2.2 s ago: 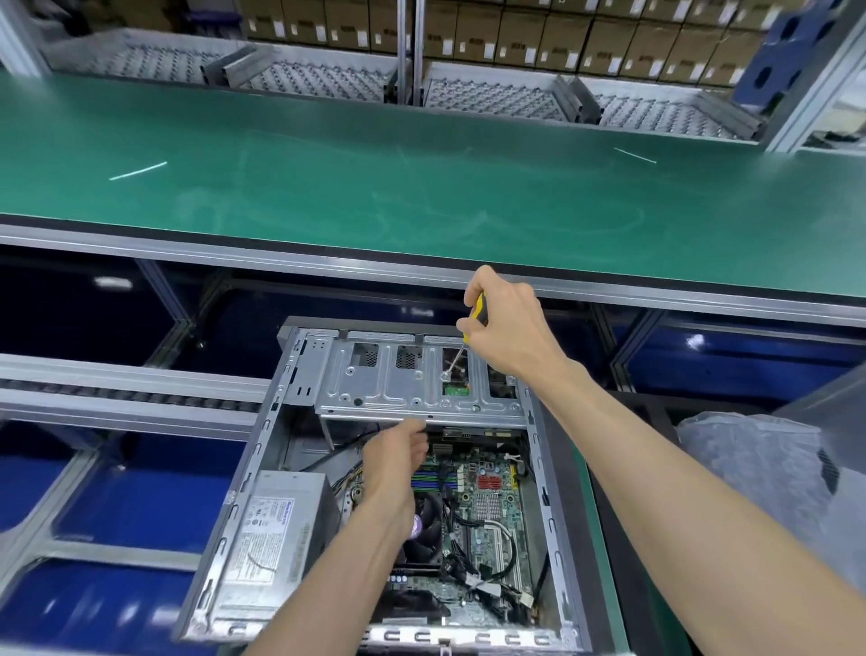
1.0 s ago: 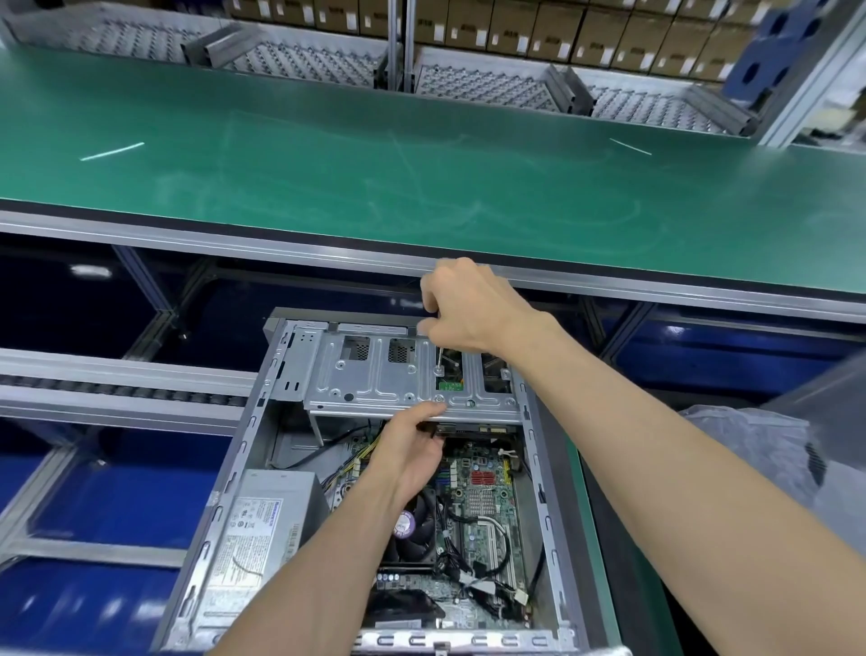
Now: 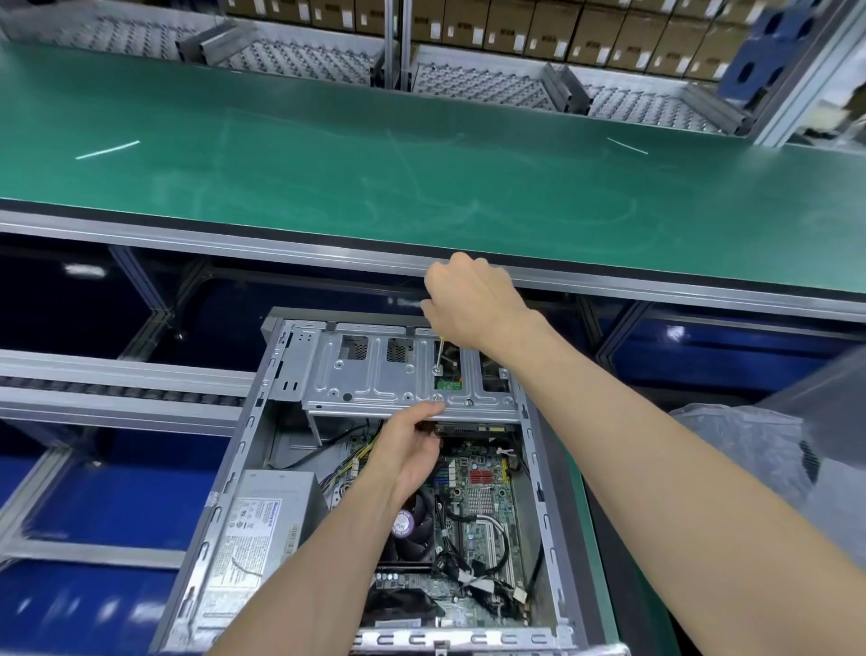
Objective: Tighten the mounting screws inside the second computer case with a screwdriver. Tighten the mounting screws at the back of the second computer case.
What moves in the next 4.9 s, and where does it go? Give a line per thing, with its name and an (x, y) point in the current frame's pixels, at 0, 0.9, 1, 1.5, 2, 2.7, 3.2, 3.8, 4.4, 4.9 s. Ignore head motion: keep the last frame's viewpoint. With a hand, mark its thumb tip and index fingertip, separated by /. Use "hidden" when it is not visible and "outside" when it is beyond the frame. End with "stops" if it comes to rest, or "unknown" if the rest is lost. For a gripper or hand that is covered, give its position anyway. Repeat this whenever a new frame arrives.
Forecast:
yellow-handled screwdriver: (441, 341) (440, 347) (440, 341) (440, 342) (440, 341) (440, 341) (440, 341) (441, 328) (504, 389) (674, 598)
left hand: (450, 409)/(450, 402) (450, 408)/(449, 400) (451, 407)/(450, 398) (450, 409)/(451, 401) (450, 409)/(449, 401) (450, 406)/(450, 398) (450, 406)/(449, 396) (450, 408)/(444, 402) (447, 432)/(444, 442) (609, 599)/(613, 612)
right hand: (430, 297)/(445, 293) (429, 310)/(435, 296) (447, 320)/(432, 307) (447, 314)/(433, 302) (444, 309)/(436, 299) (446, 316)/(436, 302) (447, 311)/(435, 302) (446, 311)/(436, 295) (514, 394)/(529, 388) (675, 624)/(671, 622)

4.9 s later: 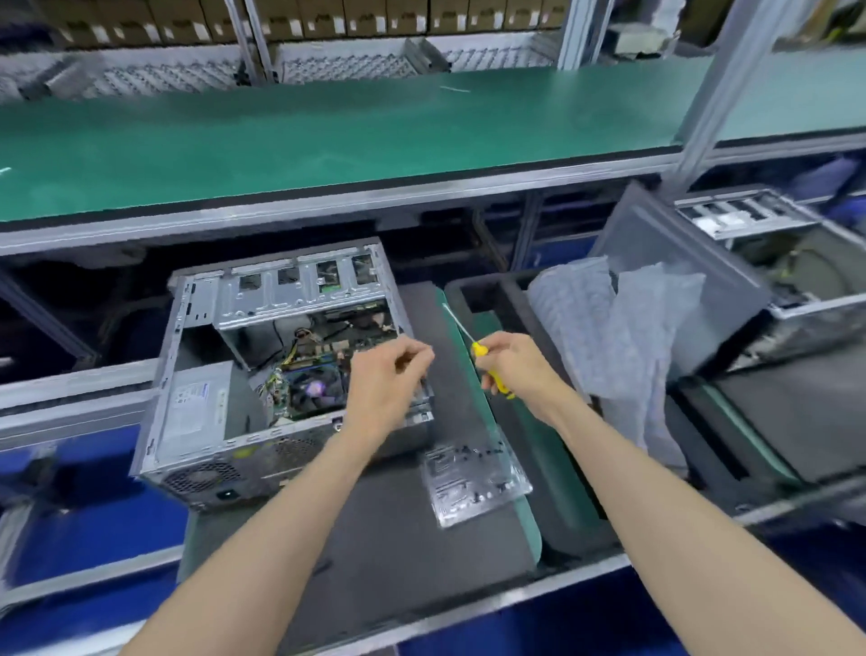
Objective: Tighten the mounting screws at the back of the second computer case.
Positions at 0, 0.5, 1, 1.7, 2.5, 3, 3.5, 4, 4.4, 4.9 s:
yellow-handled screwdriver: (478, 349) (526, 449) (522, 468) (515, 464) (516, 436) (527, 431) (524, 422) (513, 422) (395, 475) (282, 520)
left hand: (428, 353)/(432, 359) (477, 490)/(481, 488) (484, 483)/(486, 484) (491, 484)/(501, 483) (469, 443)/(471, 455) (495, 485)/(511, 489) (485, 431)/(496, 444) (480, 441)/(480, 449) (343, 445)/(357, 452) (225, 471)/(249, 474)
right hand: (483, 365)/(478, 363) (523, 460)/(533, 474) (518, 480)/(521, 482) (516, 469)/(532, 477) (509, 446)/(528, 461) (521, 439)/(531, 455) (514, 431)/(529, 444) (490, 434)/(507, 450) (395, 483)/(393, 495) (283, 526)/(274, 544)

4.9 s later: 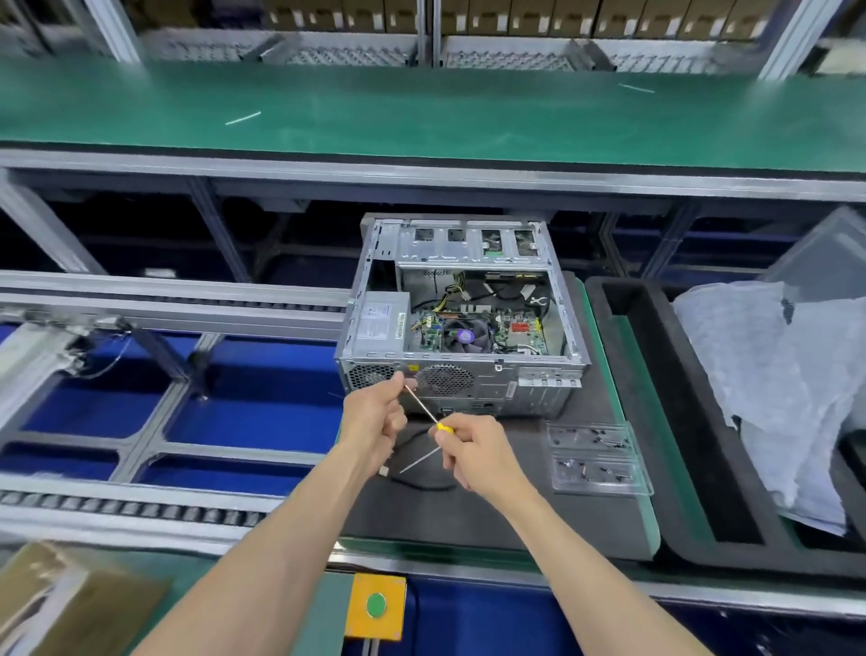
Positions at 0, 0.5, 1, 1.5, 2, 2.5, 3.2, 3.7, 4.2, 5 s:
yellow-handled screwdriver: (441, 426) (424, 427) (400, 419) (394, 408) (392, 416) (394, 416) (397, 416) (399, 416) (393, 406) (393, 419)
left hand: (399, 375)/(414, 384) (398, 366)/(411, 381) (393, 377)/(410, 375) (390, 371)/(406, 375) (394, 385)/(405, 391) (400, 382)/(407, 394) (409, 384)/(399, 397) (409, 386)/(403, 396) (396, 384)/(410, 391) (415, 384)/(386, 394)
right hand: (441, 432)/(433, 443) (420, 431)/(418, 434) (398, 416)/(384, 423) (388, 411)/(384, 417) (409, 410)/(375, 434) (409, 407)/(383, 432) (384, 413)/(390, 424) (387, 412)/(387, 431) (396, 409)/(376, 429) (404, 407)/(379, 428)

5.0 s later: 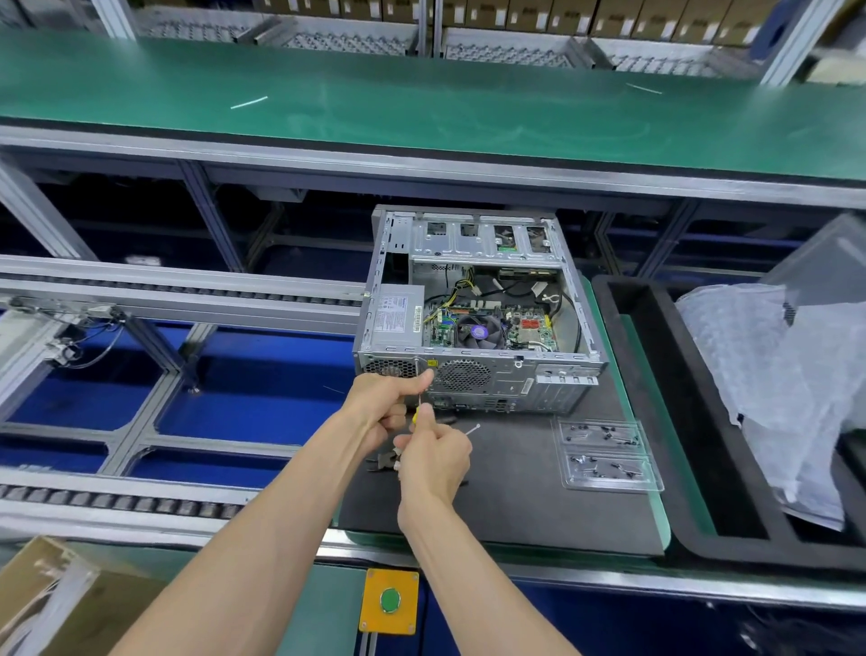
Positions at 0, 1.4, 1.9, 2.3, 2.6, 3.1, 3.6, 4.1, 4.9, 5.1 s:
yellow-handled screwdriver: (417, 414) (422, 410) (426, 409) (430, 428) (437, 431) (451, 439) (448, 424) (445, 436) stops
left hand: (436, 379)/(408, 389) (428, 381)/(426, 392) (410, 301)/(385, 281) (412, 309)/(385, 297) (414, 311)/(385, 302) (416, 319)/(386, 307) stops
right hand: (428, 402)/(403, 423) (412, 404)/(410, 421) (426, 402)/(417, 418) (420, 424)/(415, 443) (427, 426)/(440, 435) (445, 436)/(454, 445) (458, 426)/(449, 448) (432, 434)/(443, 442) (444, 424)/(457, 439) (468, 425)/(436, 461)

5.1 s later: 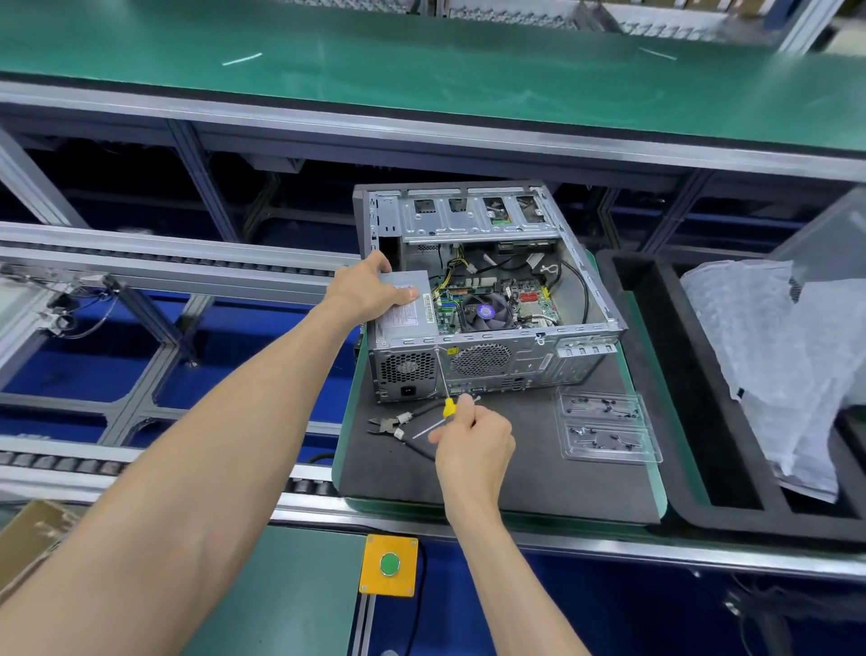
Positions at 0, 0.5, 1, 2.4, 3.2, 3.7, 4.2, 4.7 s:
yellow-handled screwdriver: (449, 404) (450, 406) (452, 414) (408, 452) (393, 458) (394, 443) (391, 431) (389, 434)
left hand: (417, 287)/(388, 274) (417, 287)/(388, 275) (355, 374)/(351, 395) (367, 396)/(384, 403) (377, 399)/(387, 414) (383, 412)/(393, 403) (385, 420)/(400, 414) (390, 412)/(391, 418)
right hand: (470, 392)/(438, 428) (467, 395)/(444, 414) (444, 410)/(436, 423) (403, 451)/(396, 467) (389, 457)/(378, 478) (388, 437)/(387, 442) (400, 434)/(389, 450) (396, 442)/(385, 454)

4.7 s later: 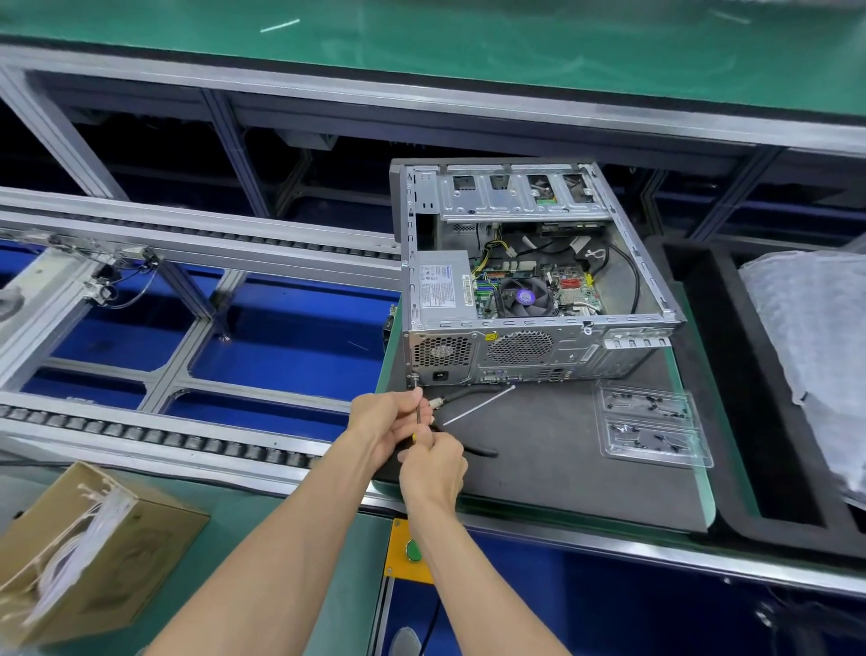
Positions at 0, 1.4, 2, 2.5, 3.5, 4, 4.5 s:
yellow-handled screwdriver: (419, 419) (419, 396) (424, 430) (427, 428) (419, 422) (419, 417) (425, 432)
left hand: (421, 397)/(422, 403) (423, 408)/(433, 408) (428, 396)/(427, 405) (436, 296)/(404, 302) stops

